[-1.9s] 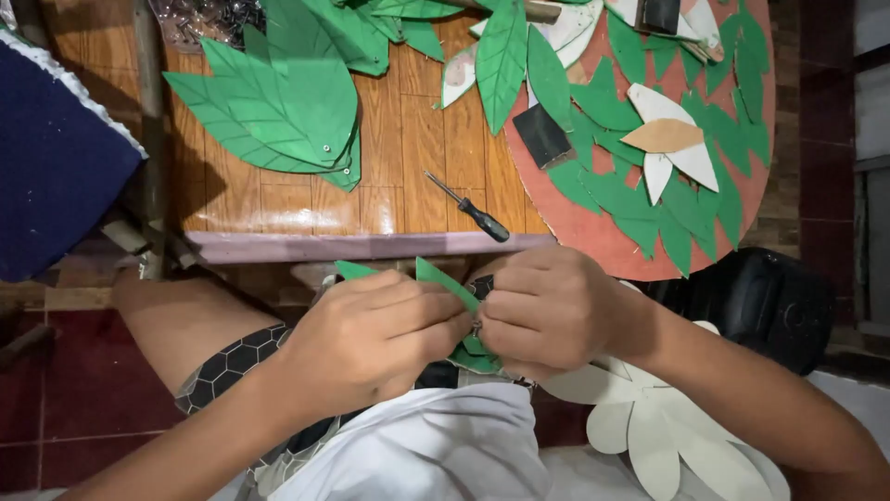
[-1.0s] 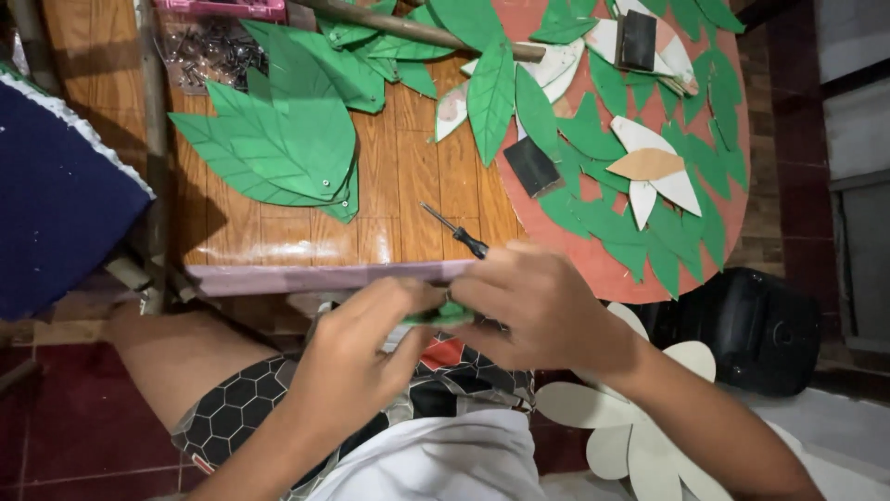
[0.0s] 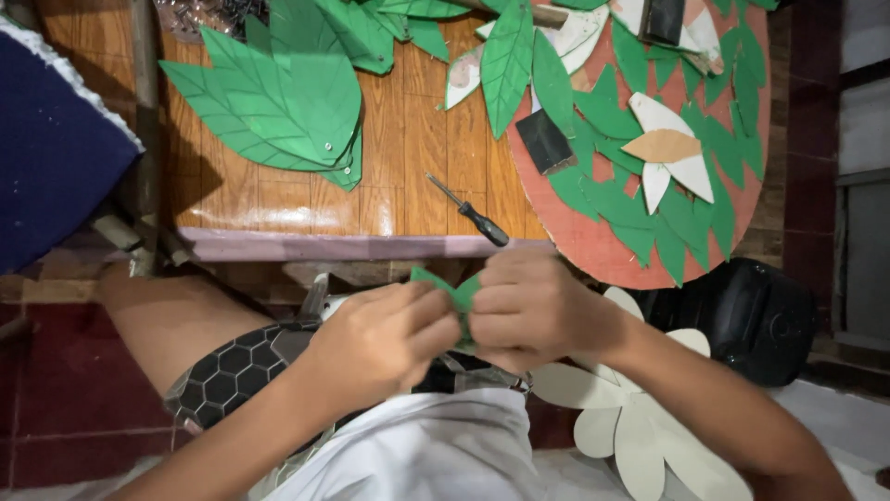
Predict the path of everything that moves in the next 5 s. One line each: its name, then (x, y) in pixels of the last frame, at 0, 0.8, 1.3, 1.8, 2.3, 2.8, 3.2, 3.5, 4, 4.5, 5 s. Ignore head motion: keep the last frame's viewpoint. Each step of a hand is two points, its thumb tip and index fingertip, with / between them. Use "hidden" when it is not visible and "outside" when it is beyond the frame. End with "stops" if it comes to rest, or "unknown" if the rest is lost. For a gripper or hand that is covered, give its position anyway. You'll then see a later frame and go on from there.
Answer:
small green two-leaf paper cutout: (460, 299) (467, 267) (473, 241) (409, 193) (397, 177) (402, 186) (400, 184) (400, 185) (406, 184) stops
black-handled screwdriver: (469, 210) (469, 210) (474, 214) (476, 217) (434, 177) (424, 168) (426, 167) (428, 169) (478, 189) (480, 208) (460, 227)
left hand: (440, 329)/(425, 339) (461, 324)/(459, 315) (463, 308)/(471, 296) (406, 228)/(416, 217) (395, 221)/(396, 179) (411, 239)/(401, 187) (412, 237)/(411, 197) (412, 237)/(413, 195) (414, 237)/(399, 185) (412, 236)/(402, 184) (414, 236)/(411, 188)
right hand: (468, 332)/(513, 328) (523, 301)/(507, 303) (543, 252)/(543, 263) (478, 228)/(491, 219) (415, 189)/(435, 196) (410, 191)/(436, 189) (414, 189)/(439, 185) (417, 191)/(438, 186) (468, 202)/(477, 201) (477, 223)/(482, 219) (480, 245)/(471, 225)

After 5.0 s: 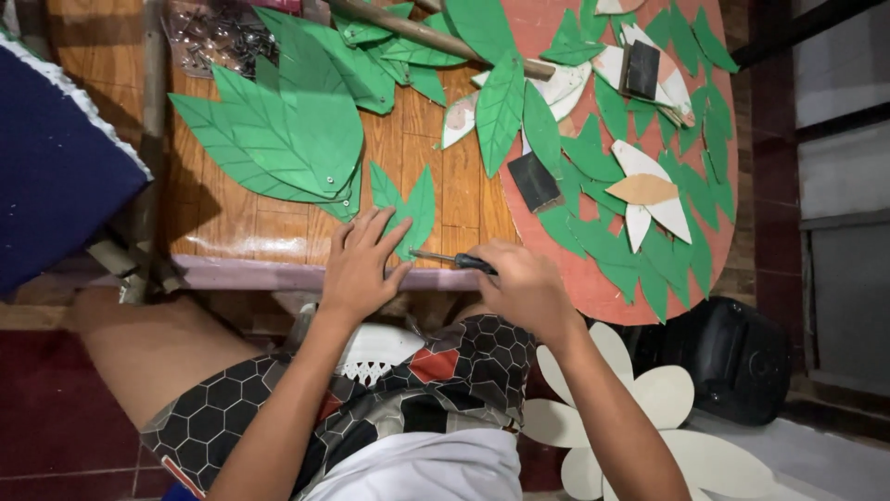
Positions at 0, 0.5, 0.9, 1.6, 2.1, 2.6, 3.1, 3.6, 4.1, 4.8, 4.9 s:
small green two-leaf paper cutout: (407, 216) (406, 217) (406, 214) (409, 191) (414, 195) (403, 190) (413, 197) (413, 198) (403, 185) (409, 198) (412, 196)
black-handled screwdriver: (459, 260) (461, 256) (444, 251) (447, 238) (449, 228) hidden hidden hidden hidden (426, 217) (432, 220)
left hand: (411, 267)/(411, 220) (412, 267)/(410, 221) (411, 267)/(411, 221) (413, 246)/(411, 210) (412, 249)/(415, 206) (415, 246)/(415, 213) (414, 253)/(415, 209) (413, 252)/(415, 209) (411, 244)/(415, 215) (406, 240)/(413, 228) (407, 238)/(415, 227)
right hand: (476, 278)/(468, 259) (474, 271)/(471, 259) (474, 265)/(451, 243) (442, 220)/(435, 213) (446, 248)/(453, 206) (424, 247)/(427, 199) (447, 234)/(448, 217) (443, 247)/(441, 231) (412, 237)/(413, 201) (419, 231)/(440, 209) (434, 230)/(448, 208)

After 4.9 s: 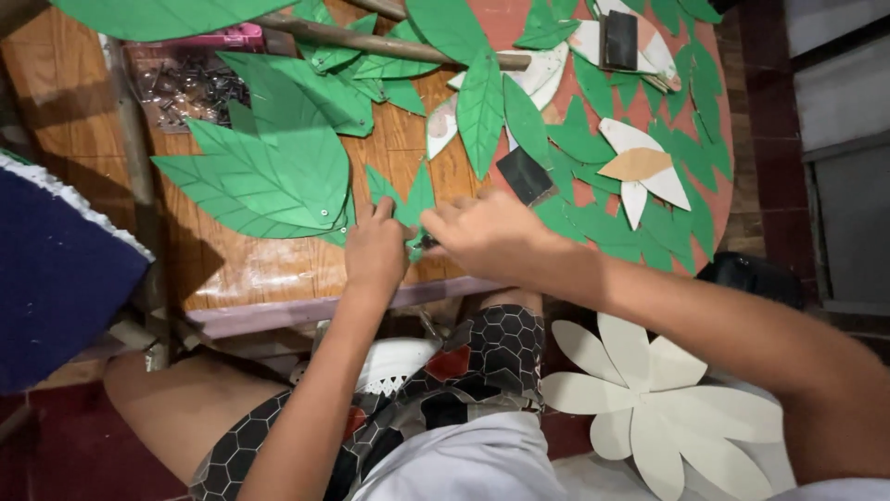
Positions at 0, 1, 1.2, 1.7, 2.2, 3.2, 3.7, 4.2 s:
small green two-leaf paper cutout: (405, 207) (402, 204) (406, 209) (408, 213) (405, 209) (407, 210) (395, 189) (430, 200)
black-handled screwdriver: (427, 241) hidden hidden hidden hidden (569, 232) (490, 233) (474, 239)
left hand: (406, 250)/(412, 237) (404, 252)/(410, 240) (405, 256)/(411, 241) (404, 252)/(411, 240) (405, 248)/(408, 237) (419, 263)/(404, 231) (399, 239)/(409, 196) (405, 248)/(375, 200)
right hand: (430, 250)/(440, 227) (430, 261)/(422, 229) (418, 251)/(431, 228) (431, 252)/(441, 235) (423, 252)/(439, 239) (540, 209)/(540, 217) (478, 244)/(486, 234) (464, 253)/(469, 236)

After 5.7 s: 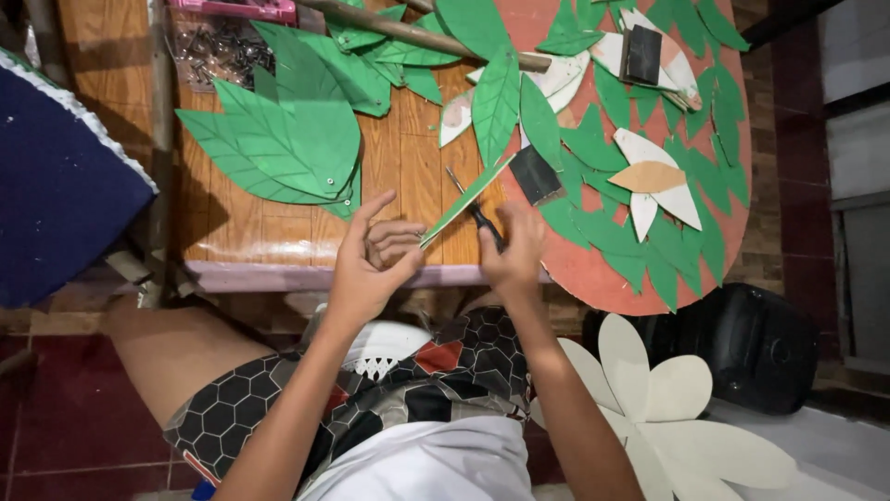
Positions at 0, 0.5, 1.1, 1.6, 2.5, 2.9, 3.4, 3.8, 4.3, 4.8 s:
small green two-leaf paper cutout: (466, 200) (478, 226) (460, 242) (447, 265) (422, 196) (413, 198) (410, 193) stops
black-handled screwdriver: (476, 210) (470, 201) (470, 201) (470, 201) (476, 224) (454, 235) (446, 233) (443, 230) (442, 229) (414, 222)
left hand: (424, 257)/(388, 189) (439, 276)/(429, 204) (437, 268)/(448, 268) (444, 276)/(449, 276) (416, 249)/(426, 215) (422, 251)/(422, 215) (422, 247)/(418, 215) stops
right hand: (480, 228)/(495, 211) (450, 251)/(452, 244) (453, 258)/(448, 259) (461, 261)/(442, 268) (490, 242)/(486, 227) (469, 244)/(468, 234) (459, 238)/(462, 229) (458, 239)/(469, 235) (454, 242)/(467, 231) (431, 234)/(422, 212)

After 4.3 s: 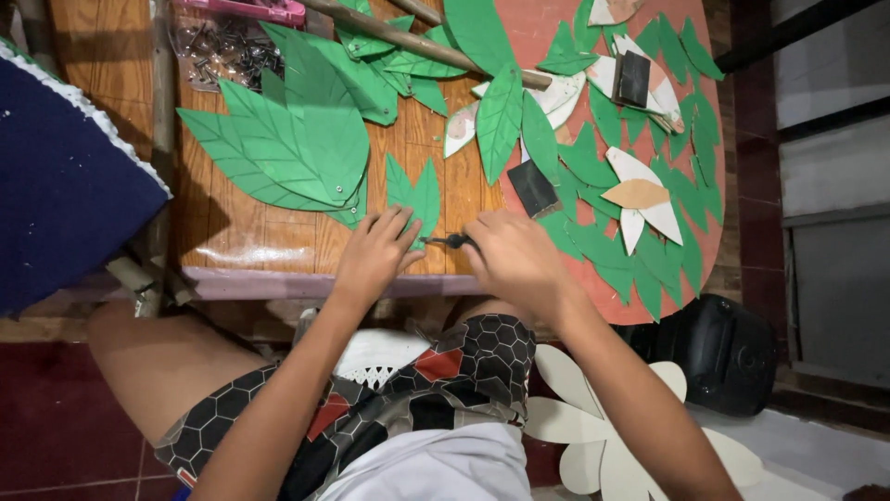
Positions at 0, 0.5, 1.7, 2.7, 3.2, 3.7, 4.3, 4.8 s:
black-handled screwdriver: (455, 241) (432, 234) (415, 244) (437, 245) (423, 235) (438, 234) (419, 234) (430, 233)
right hand: (463, 253)/(474, 242) (443, 245)/(436, 224) (427, 237)/(430, 237) (476, 249)/(459, 245) (451, 230)/(440, 223) (449, 249)/(445, 215) (426, 247)/(434, 220) (440, 239)/(452, 221)

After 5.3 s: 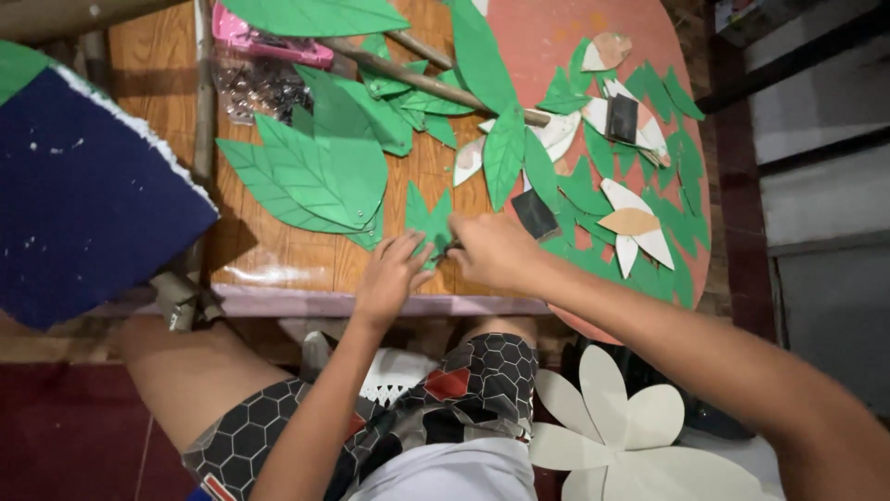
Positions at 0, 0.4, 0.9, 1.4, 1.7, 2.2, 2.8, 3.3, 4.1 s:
black-handled screwdriver: (451, 246) (452, 246) (453, 246) (454, 246) (449, 249) (441, 253) (431, 259) (431, 251) (429, 238)
right hand: (452, 259)/(459, 241) (451, 296)/(447, 279) (454, 278)/(449, 274) (458, 256)/(473, 245) (457, 274)/(453, 275) (450, 250)/(445, 248) (441, 282)/(454, 266) (456, 270)/(450, 271) (445, 259)/(435, 245)

